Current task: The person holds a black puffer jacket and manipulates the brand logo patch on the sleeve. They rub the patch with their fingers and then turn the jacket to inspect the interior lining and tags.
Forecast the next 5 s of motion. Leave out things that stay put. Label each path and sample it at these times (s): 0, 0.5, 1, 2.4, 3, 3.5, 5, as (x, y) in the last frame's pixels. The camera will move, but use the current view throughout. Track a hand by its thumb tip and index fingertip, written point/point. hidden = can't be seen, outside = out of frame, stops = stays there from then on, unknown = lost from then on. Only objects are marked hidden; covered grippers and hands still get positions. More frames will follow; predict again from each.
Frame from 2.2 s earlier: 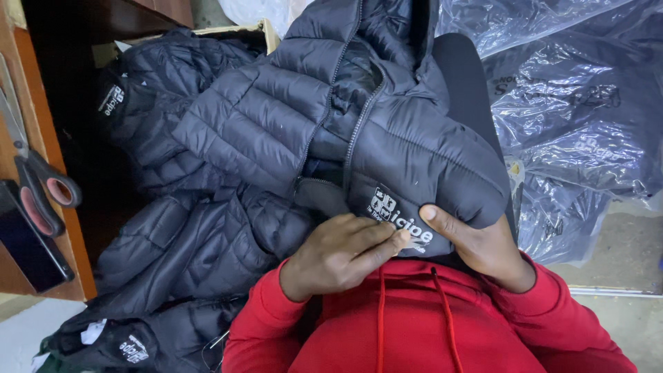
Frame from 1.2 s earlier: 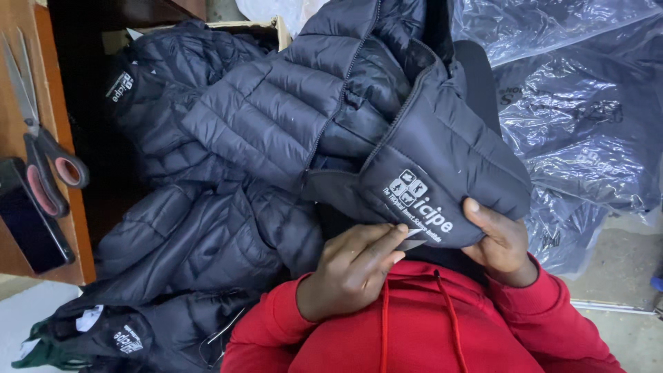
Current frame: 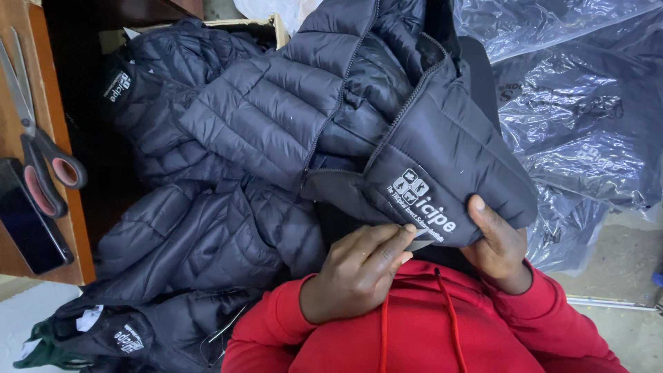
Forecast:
small thread snips: (417, 239) (415, 238) (413, 236) (399, 229) (406, 239) (407, 238) (404, 231)
left hand: (408, 257)/(414, 234) (403, 254)/(409, 232) (399, 251)/(409, 236) (389, 249)/(391, 225) (404, 257)/(400, 236) (405, 255)/(402, 234) (399, 250)/(399, 232)
right hand: (478, 199)/(468, 172) (474, 198)/(461, 177) (469, 200)/(459, 177) (488, 217)/(456, 180) (485, 199)/(467, 173) (488, 202)/(471, 176) (485, 205)/(467, 172)

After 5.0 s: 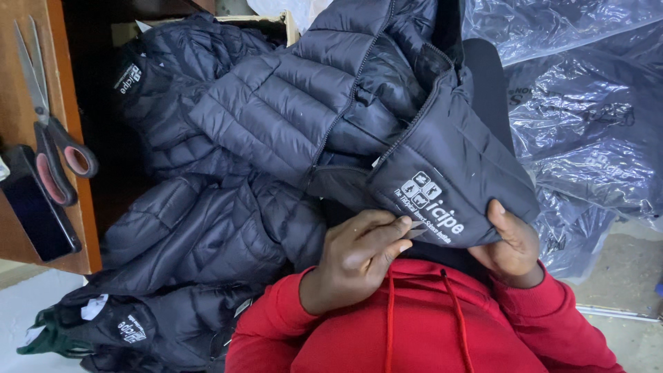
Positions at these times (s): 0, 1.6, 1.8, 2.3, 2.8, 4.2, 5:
black puffer jacket with white logo: (371, 122) (369, 122) (367, 117) (354, 115) (366, 98) (72, 324) (91, 330)
small thread snips: (413, 229) (412, 221) hidden hidden hidden hidden (235, 239)
left hand: (407, 248)/(408, 229) (405, 235)/(404, 222) (412, 278)/(418, 247) (373, 236)/(401, 210) (366, 172)/(362, 130) outside (208, 263)/(217, 244)
right hand: (495, 206)/(476, 172) (496, 216)/(485, 174) (479, 211)/(464, 173) (474, 210)/(446, 205) (452, 219)/(463, 193) (232, 296)/(241, 297) (268, 339)/(263, 335)

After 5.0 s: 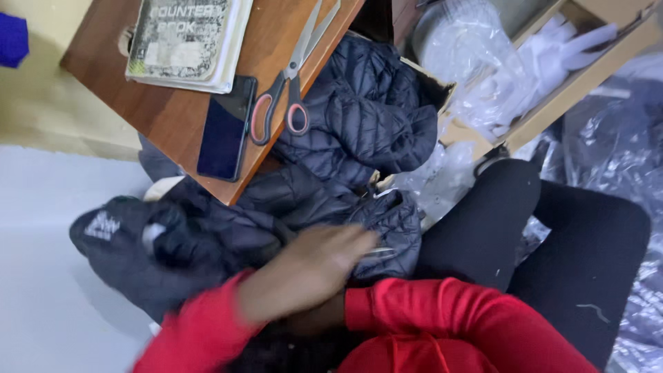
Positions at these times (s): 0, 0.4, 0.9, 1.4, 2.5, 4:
black puffer jacket with logo and hang tag: (368, 119) (368, 119) outside (602, 298) (631, 272) outside
small thread snips: (377, 254) (389, 189) hidden hidden (575, 311) hidden
left hand: (341, 259)/(357, 247) (395, 191)/(402, 183) outside (539, 236)/(570, 228) (591, 326)/(581, 316) (652, 338)/(642, 287)
right hand: (307, 345)/(303, 338) (329, 337)/(327, 334) (496, 279)/(506, 254) (585, 324)/(592, 312) (633, 351)/(595, 310) (662, 347)/(649, 310)

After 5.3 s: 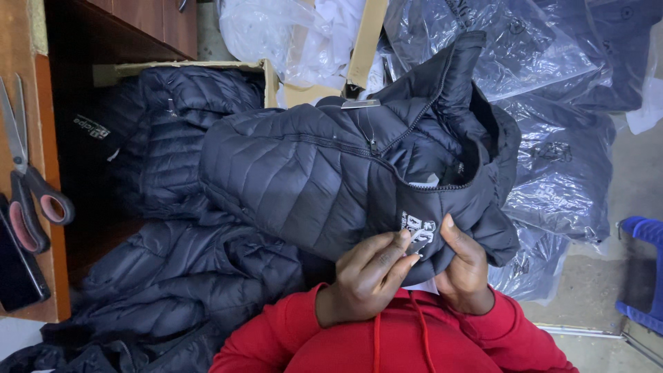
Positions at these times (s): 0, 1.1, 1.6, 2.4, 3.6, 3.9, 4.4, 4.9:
small thread snips: (414, 243) (404, 237) (411, 238) (399, 230) (382, 227) (378, 221) (391, 226) (391, 226)
left hand: (415, 262)/(408, 240) (401, 254)/(396, 237) (405, 258)/(402, 239) (399, 250)/(396, 235) (381, 236)/(403, 230) (385, 228)/(399, 228) (375, 231)/(398, 230) (382, 232)/(400, 227)

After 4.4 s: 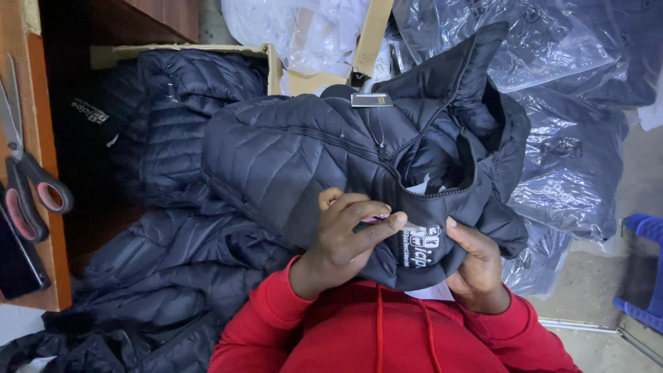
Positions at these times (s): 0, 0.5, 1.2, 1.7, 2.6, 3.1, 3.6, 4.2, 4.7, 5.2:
small thread snips: (399, 224) (399, 224) (411, 239) (407, 235) (407, 232) (405, 233) (390, 222) (400, 242) (395, 240) (392, 237)
left hand: (382, 228)/(407, 228) (390, 229)/(409, 225) (405, 244)/(414, 230) (406, 241)/(415, 230) (403, 236)/(407, 229) (406, 250)/(401, 219) (422, 221)/(386, 232) (395, 258)/(410, 241) (391, 256)/(409, 242) (390, 251)/(409, 244)
right hand: (444, 224)/(426, 206) (447, 224)/(429, 207) (451, 223)/(430, 202) (452, 225)/(434, 199) (447, 228)/(422, 208) (447, 228)/(425, 204) (426, 233)/(401, 217) (431, 227)/(403, 229) (431, 229)/(405, 226) (423, 231)/(397, 229)

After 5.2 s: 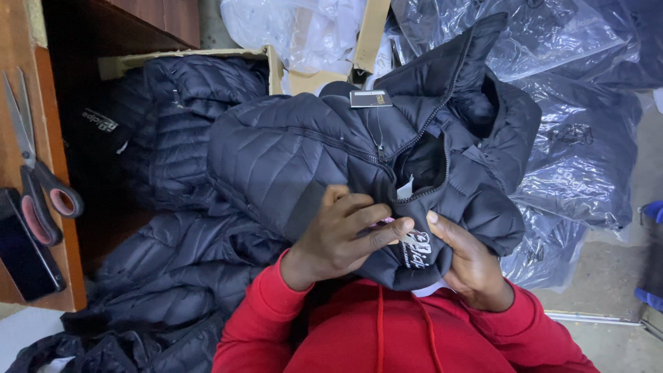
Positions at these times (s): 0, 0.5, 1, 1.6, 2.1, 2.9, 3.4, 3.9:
small thread snips: (394, 226) (389, 222) (395, 226) (396, 234) (400, 235) (402, 236) (407, 249) (406, 244)
left hand: (392, 240)/(411, 232) (380, 231)/(409, 230) (383, 237)/(409, 232) (397, 249)/(412, 236) (402, 250)/(413, 233) (394, 244)/(397, 221) (408, 265)/(402, 243) (404, 253)/(406, 232)
right hand: (427, 221)/(400, 220) (429, 217)/(404, 219) (428, 219)/(403, 218) (430, 219)/(405, 217) (432, 219)/(407, 217) (456, 212)/(433, 199) (471, 206)/(448, 183) (465, 206)/(443, 183)

